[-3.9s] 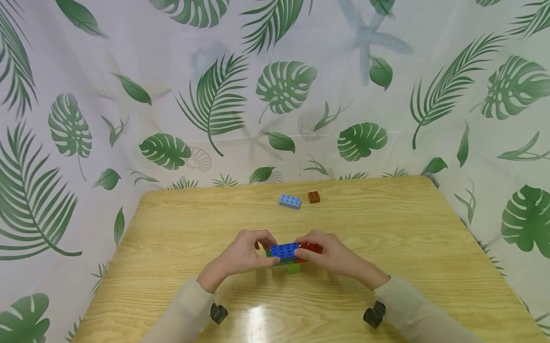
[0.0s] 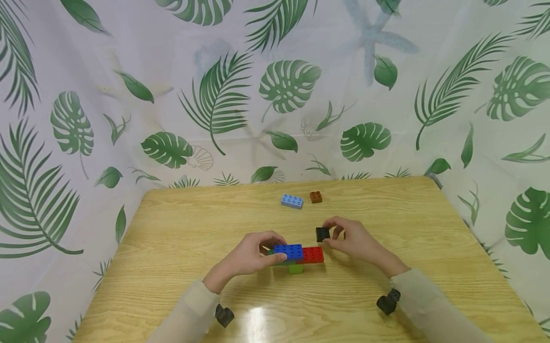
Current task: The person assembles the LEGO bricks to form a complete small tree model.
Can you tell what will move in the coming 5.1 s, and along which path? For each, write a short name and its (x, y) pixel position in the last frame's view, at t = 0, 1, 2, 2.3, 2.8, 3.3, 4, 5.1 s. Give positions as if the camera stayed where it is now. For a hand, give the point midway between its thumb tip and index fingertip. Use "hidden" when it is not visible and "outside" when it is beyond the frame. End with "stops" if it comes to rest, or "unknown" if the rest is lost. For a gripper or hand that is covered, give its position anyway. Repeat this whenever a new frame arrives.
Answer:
black square brick: (322, 233) (310, 247) stops
left hand: (295, 245) (295, 244) (295, 245) (295, 245) (294, 246) (292, 231) (291, 200) (296, 199)
right hand: (328, 230) (315, 240) (315, 245) stops

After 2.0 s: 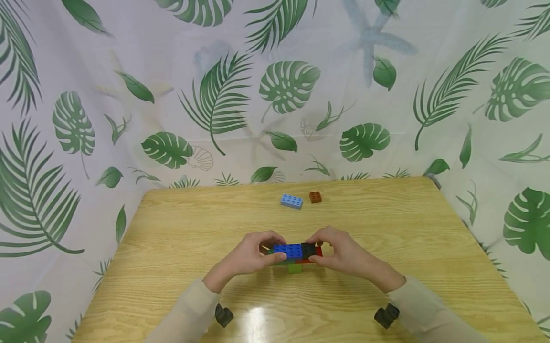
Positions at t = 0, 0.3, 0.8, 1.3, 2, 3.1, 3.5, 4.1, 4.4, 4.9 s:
light blue long brick: (292, 201) (292, 201) (292, 201) (292, 201) (292, 201) (294, 202) (294, 202) (292, 202) (291, 208) (294, 224)
left hand: (294, 244) (294, 245) (294, 245) (291, 231) (290, 200) (296, 199) (295, 202) (293, 204) (291, 208) (292, 222)

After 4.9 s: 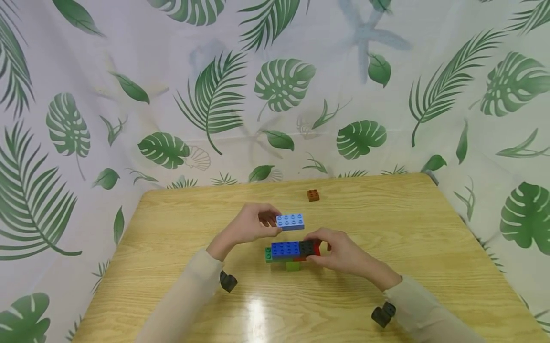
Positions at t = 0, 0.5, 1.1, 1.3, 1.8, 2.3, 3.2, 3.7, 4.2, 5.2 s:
light blue long brick: (290, 222) (292, 237) (293, 241) stops
left hand: (289, 220) (291, 233) (291, 237) (291, 240) (291, 242) (291, 245) (294, 242) stops

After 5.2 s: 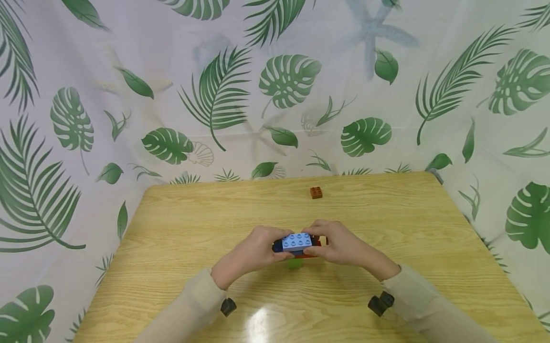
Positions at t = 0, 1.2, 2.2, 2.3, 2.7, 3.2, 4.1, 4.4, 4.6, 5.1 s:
right hand: (309, 235) (310, 239) (309, 241) (309, 241) (308, 241) (307, 239) (319, 203) (323, 192) stops

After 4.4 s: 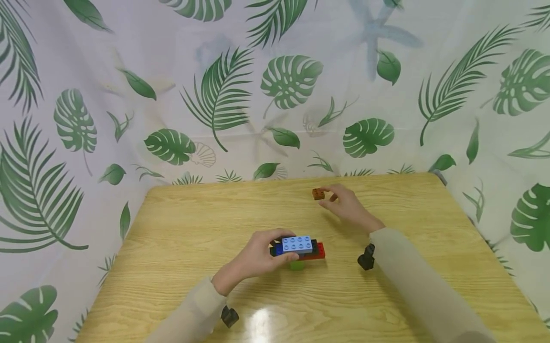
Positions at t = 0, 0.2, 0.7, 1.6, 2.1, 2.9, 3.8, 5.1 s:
brown square brick: (318, 193) (318, 193) (318, 193) (316, 195) (307, 203) (296, 226) (296, 239) (297, 240)
right hand: (325, 193) (327, 191) (325, 190) (321, 193) (313, 203) (305, 224) (304, 236) (305, 238)

